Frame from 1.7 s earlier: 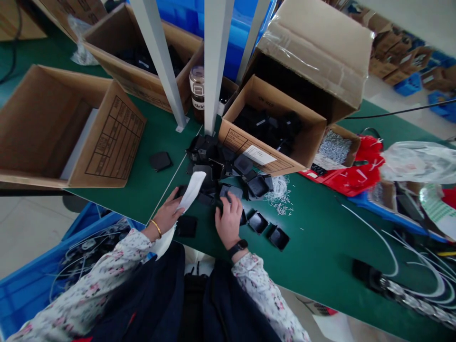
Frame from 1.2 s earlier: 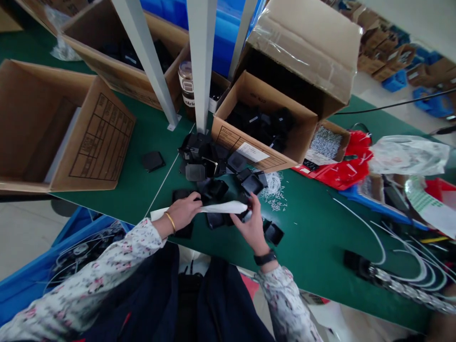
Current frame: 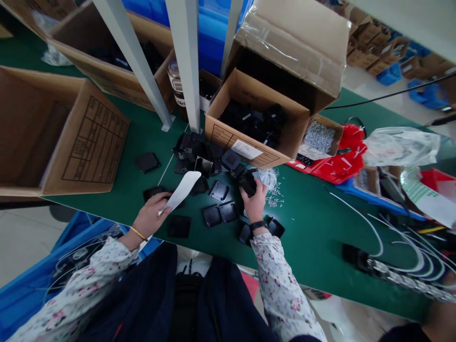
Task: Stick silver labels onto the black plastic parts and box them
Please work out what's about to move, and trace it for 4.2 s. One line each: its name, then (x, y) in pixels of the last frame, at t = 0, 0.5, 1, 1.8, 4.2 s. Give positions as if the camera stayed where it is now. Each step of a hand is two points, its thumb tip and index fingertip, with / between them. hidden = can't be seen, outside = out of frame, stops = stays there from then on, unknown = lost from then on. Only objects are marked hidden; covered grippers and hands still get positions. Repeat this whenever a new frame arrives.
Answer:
long white strip of silver labels: (173, 201) (203, 192) (205, 215) (187, 202) (213, 273)
black square plastic shell: (247, 183) (227, 247) (245, 258) (280, 242) (280, 242)
black square plastic shell: (199, 186) (204, 184) (211, 203) hidden hidden
left hand: (171, 207)/(171, 208) (205, 192)/(203, 194) (202, 217)/(200, 220) (189, 204)/(186, 207) unknown
right hand: (244, 189)/(254, 179) (234, 239)/(226, 244) (251, 246)/(241, 248) (247, 245)/(253, 235) (252, 329)/(264, 339)

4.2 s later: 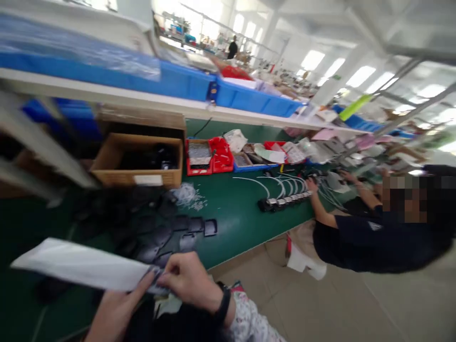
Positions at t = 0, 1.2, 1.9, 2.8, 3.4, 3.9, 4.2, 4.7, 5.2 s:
long white strip of silver labels: (93, 266) outside outside outside outside outside outside hidden outside
right hand: (153, 287)/(162, 285) outside outside outside outside outside outside outside outside

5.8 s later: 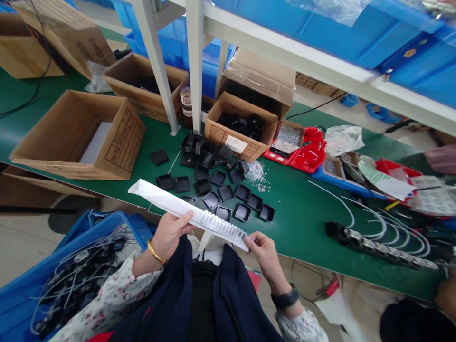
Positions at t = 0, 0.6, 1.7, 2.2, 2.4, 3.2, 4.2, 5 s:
long white strip of silver labels: (190, 213) (155, 222) (113, 231) (132, 225) (136, 227) (142, 232) (135, 227) (147, 228)
left hand: (194, 212)/(193, 209) (176, 221)/(177, 220) (112, 224)/(120, 227) (131, 221)/(132, 221) (132, 223)/(133, 223) (137, 230)/(138, 229) (148, 224)/(148, 225) (145, 224)/(146, 224)
right hand: (246, 237)/(248, 244) (185, 223)/(183, 222) (143, 190)/(142, 187) (163, 185)/(163, 187) (180, 181)/(180, 183) (168, 198)/(168, 200) (163, 223)/(160, 225) (198, 187)/(197, 188)

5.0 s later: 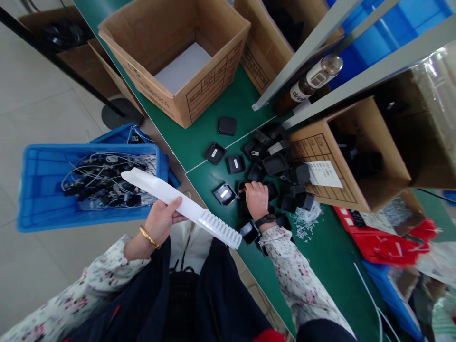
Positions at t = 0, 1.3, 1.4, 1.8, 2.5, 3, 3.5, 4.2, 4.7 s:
long white strip of silver labels: (182, 205) (200, 202) (201, 202) (206, 203) (206, 203) (201, 204) (201, 202) (205, 203) (207, 201)
left hand: (184, 200)/(183, 199) (214, 212)/(214, 211) (214, 212)/(214, 210) (219, 216)/(220, 214) (223, 219)/(225, 218) (214, 214)/(213, 210) (216, 215)/(215, 211) (219, 213)/(218, 208) (223, 211)/(221, 207)
right hand: (247, 189)/(245, 188) (254, 209)/(252, 212) (252, 210)/(251, 210) (242, 218)/(241, 214) (231, 229)/(231, 228) (262, 228)/(259, 229) (255, 230)/(256, 226) (275, 214)/(272, 216) (268, 214)/(272, 206)

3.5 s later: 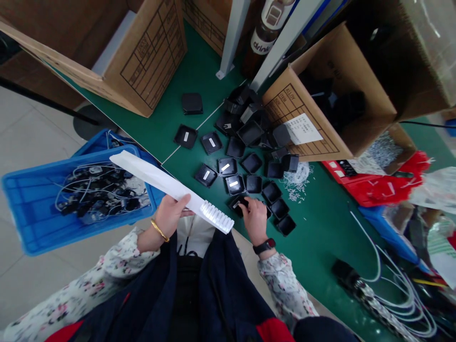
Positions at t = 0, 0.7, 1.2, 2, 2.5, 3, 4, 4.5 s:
long white strip of silver labels: (173, 188) (179, 188) (179, 185) (186, 176) (180, 172) (174, 164) (159, 168) (161, 170)
left hand: (192, 197)/(192, 193) (195, 194)/(195, 190) (197, 192)/(197, 189) (213, 188)/(211, 187) (208, 182)/(205, 182) (208, 178)/(204, 178) (187, 174)/(184, 175) (189, 175)/(186, 176)
right hand: (242, 203)/(243, 199) (257, 183)/(255, 185) (252, 185)/(255, 176) (233, 185)/(231, 186) (256, 159)/(255, 156) (213, 184)/(210, 183) (237, 155)/(235, 154) (237, 153)/(236, 146)

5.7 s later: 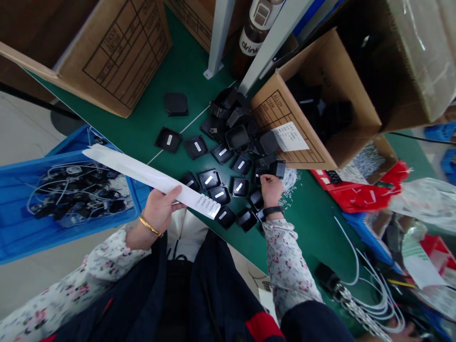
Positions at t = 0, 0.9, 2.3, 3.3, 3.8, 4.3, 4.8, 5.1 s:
long white strip of silver labels: (153, 179) (169, 159) (181, 169) (130, 222) (138, 160) (139, 159) (131, 155) (132, 158)
left hand: (185, 189)/(181, 187) (216, 206)/(211, 202) (243, 236)/(238, 235) (242, 240)/(241, 244) (220, 211)/(215, 209) (215, 208)/(211, 208) (221, 214)/(214, 213) (216, 216)/(211, 213)
right hand: (263, 177)/(263, 177) (221, 220)/(221, 205) (239, 240)/(240, 245) (240, 241)/(245, 233) (275, 211)/(273, 213) (260, 202)/(259, 202) (247, 208)/(246, 205) (223, 222)/(219, 221)

